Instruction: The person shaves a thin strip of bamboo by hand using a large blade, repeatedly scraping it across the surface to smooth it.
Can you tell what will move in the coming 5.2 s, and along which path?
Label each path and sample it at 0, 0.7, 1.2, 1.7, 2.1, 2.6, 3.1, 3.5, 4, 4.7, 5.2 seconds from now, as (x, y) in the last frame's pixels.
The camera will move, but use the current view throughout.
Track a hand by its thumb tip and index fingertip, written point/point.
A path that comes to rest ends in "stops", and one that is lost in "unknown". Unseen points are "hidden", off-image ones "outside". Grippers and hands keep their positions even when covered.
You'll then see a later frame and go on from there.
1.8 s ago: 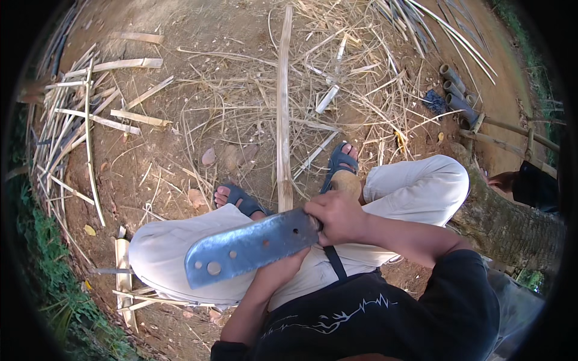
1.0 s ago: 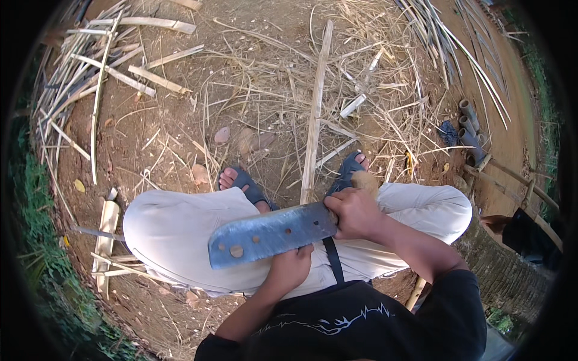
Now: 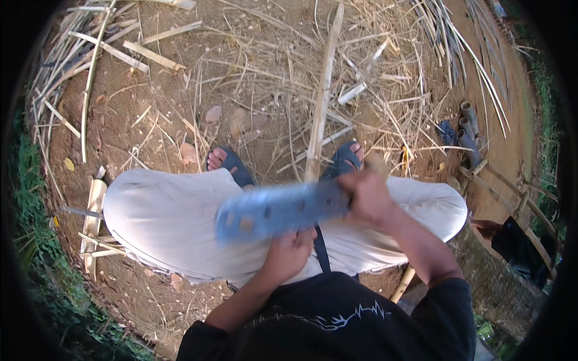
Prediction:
large steel blade with holes and wooden handle: (296, 207) (338, 137) (298, 203) (307, 161) (319, 163) (320, 101) (298, 139) (307, 119) (326, 84) (289, 154) (301, 130)
long thin bamboo strip: (317, 135) (325, 156) (310, 148) (311, 133) (318, 117) (308, 118) (303, 111) (307, 102) (296, 109) (302, 108) (302, 105)
left hand: (313, 218)/(311, 224) (322, 231)/(321, 234) (298, 247)/(299, 250) (289, 257)/(292, 259) (292, 255)/(293, 259) (296, 263)/(294, 263) (284, 253)/(284, 256) (283, 251)/(284, 257) (269, 266)/(259, 262) (286, 194)/(280, 197) (285, 200)/(280, 208)
right hand: (342, 200)/(341, 185) (361, 177)/(368, 165) (339, 177)/(339, 163) (344, 156)/(346, 142) (361, 152)/(356, 140) (354, 118)/(355, 113) (336, 140)/(336, 133) (344, 124)/(341, 115) (345, 109)/(348, 107) (322, 156)/(322, 145) (338, 135)/(336, 129)

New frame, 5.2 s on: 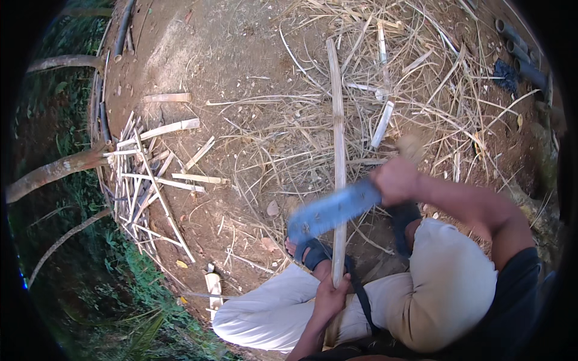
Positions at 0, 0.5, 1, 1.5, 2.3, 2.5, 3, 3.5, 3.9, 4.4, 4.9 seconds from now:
large steel blade with holes and wooden handle: (347, 203) (355, 172) (347, 199) (370, 108) (349, 178) (353, 156) (366, 71) (340, 212) (361, 106) (354, 97) (364, 69)
long thin bamboo strip: (340, 171) (342, 194) (338, 177) (343, 185) (339, 204) (338, 207) (342, 200) (342, 174) (344, 192) stops
left hand: (348, 274)/(348, 279) (345, 291)/(343, 297) (339, 285)/(337, 292) (320, 297)/(332, 307) (313, 301)/(322, 321) (312, 300)/(320, 321) (313, 305)/(322, 323) (331, 268)/(334, 291) (327, 285)/(327, 309) (322, 305)/(323, 326) (326, 300)/(329, 320)
right hand: (386, 189)/(383, 181) (395, 168)/(392, 154) (388, 192)/(387, 178) (397, 125)/(402, 123) (391, 176)/(387, 165) (390, 157)/(388, 147) (386, 85)/(387, 83) (376, 205)/(376, 195) (393, 122)/(396, 121) (382, 99)/(383, 95) (379, 83)/(382, 80)

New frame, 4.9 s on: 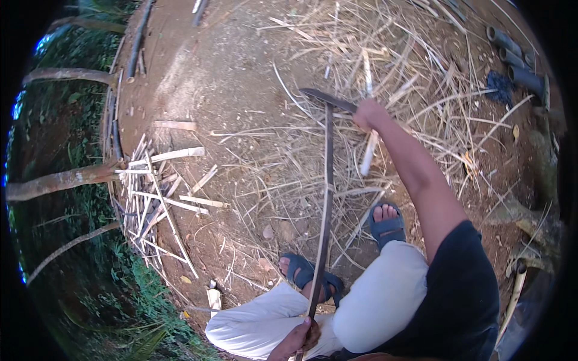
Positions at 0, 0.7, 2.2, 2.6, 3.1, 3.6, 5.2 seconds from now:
large steel blade with holes and wooden handle: (341, 104) (323, 216) (344, 112) (362, 126) (334, 143) (334, 143) (307, 239)
long thin bamboo strip: (326, 221) (317, 235) (322, 222) (250, 199) (266, 150) (288, 203) (308, 193)
left hand: (308, 317)/(311, 335) (300, 315)/(315, 329) (302, 318)/(314, 333) (266, 284)/(288, 294) (318, 213)/(336, 208) (207, 262)/(179, 236) (322, 243)/(326, 251)
right hand: (360, 114)/(364, 111) (359, 213)/(360, 203) (361, 126)/(371, 123) (373, 145)/(383, 141) (288, 171)/(293, 185) (319, 191)/(338, 180) (346, 236)/(351, 219)

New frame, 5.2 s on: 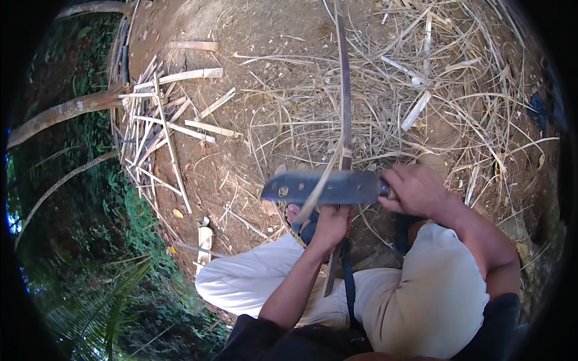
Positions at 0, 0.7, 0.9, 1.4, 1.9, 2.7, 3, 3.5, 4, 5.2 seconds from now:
large steel blade with holes and wooden handle: (341, 189) (368, 102) (355, 118) (353, 111) (374, 88) (403, 68) (418, 92) (412, 124) (367, 183) (388, 138)
long thin bamboo strip: (346, 135) (344, 153) (339, 156) (334, 168) (331, 177) (342, 133) (363, 85) (374, 101) (376, 112) (372, 116)
left hand: (350, 197)/(351, 208) (340, 221)/(341, 235) (334, 222)/(335, 236) (314, 262)/(313, 274) (302, 276)/(302, 286) (305, 253)/(316, 268) (341, 177)/(335, 178) (357, 181)/(363, 183) (356, 203)/(363, 212) (353, 212)/(357, 226)
right hand: (383, 197)/(392, 178) (403, 126)/(411, 118) (395, 138)/(405, 131) (394, 121)/(401, 114) (405, 95)/(412, 96) (416, 97)/(422, 100) (419, 116)/(424, 121) (413, 138)/(419, 141) (397, 190)/(404, 173) (423, 153)/(423, 143)

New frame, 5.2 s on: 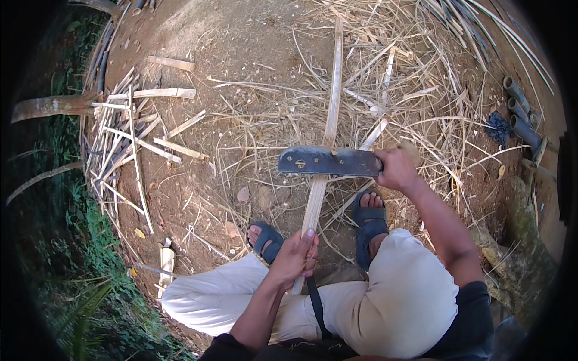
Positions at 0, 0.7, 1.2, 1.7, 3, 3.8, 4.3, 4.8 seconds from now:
large steel blade with holes and wooden handle: (343, 162) (318, 155) (322, 158) (328, 136) (339, 167) (366, 130) (339, 164) (348, 124)
long thin bamboo strip: (329, 143) (323, 165) (317, 170) (309, 170) (320, 198) (315, 207) (314, 203) (316, 202)
left hand: (312, 229)/(316, 243) (316, 237)/(320, 248) (308, 243)/(310, 254) (287, 268)/(288, 278) (274, 309)/(275, 322) (266, 329)/(273, 335) (269, 322)/(271, 335) (271, 320)/(271, 333)
right hand: (376, 174)/(377, 166) (362, 180)/(363, 173) (364, 172)/(365, 163) (364, 167)/(363, 160) (368, 179)/(368, 171) (380, 155)/(383, 151) (368, 160)/(372, 156) (369, 144)/(374, 143)

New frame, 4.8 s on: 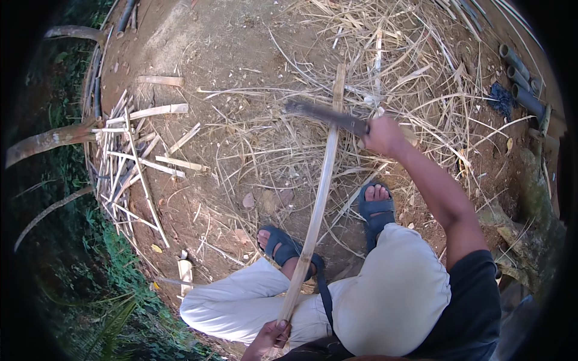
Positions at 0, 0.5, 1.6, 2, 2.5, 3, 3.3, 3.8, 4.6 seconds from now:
large steel blade with holes and wooden handle: (340, 119) (361, 97) (364, 96) (381, 107) (412, 105) (412, 105) (412, 105) (391, 109) (359, 138)
long thin bamboo strip: (321, 200) (322, 200) (318, 216) (262, 134) (271, 65) (317, 182) (296, 172) (311, 201) (320, 212)
left hand: (286, 322)/(287, 334) (283, 321)/(285, 333) (269, 335)/(274, 342) (279, 261)/(291, 272) (325, 203)/(307, 194) (253, 275)/(248, 268) (273, 252)/(286, 267) (295, 241)/(304, 257) (307, 247)/(311, 266)
right hand: (369, 134)/(375, 132) (382, 115)/(388, 117) (377, 116)/(386, 115) (379, 128)/(390, 128) (312, 135)/(321, 142) (325, 188)/(325, 173) (370, 108)/(381, 81) (389, 139)/(398, 123) (368, 161)/(375, 151)

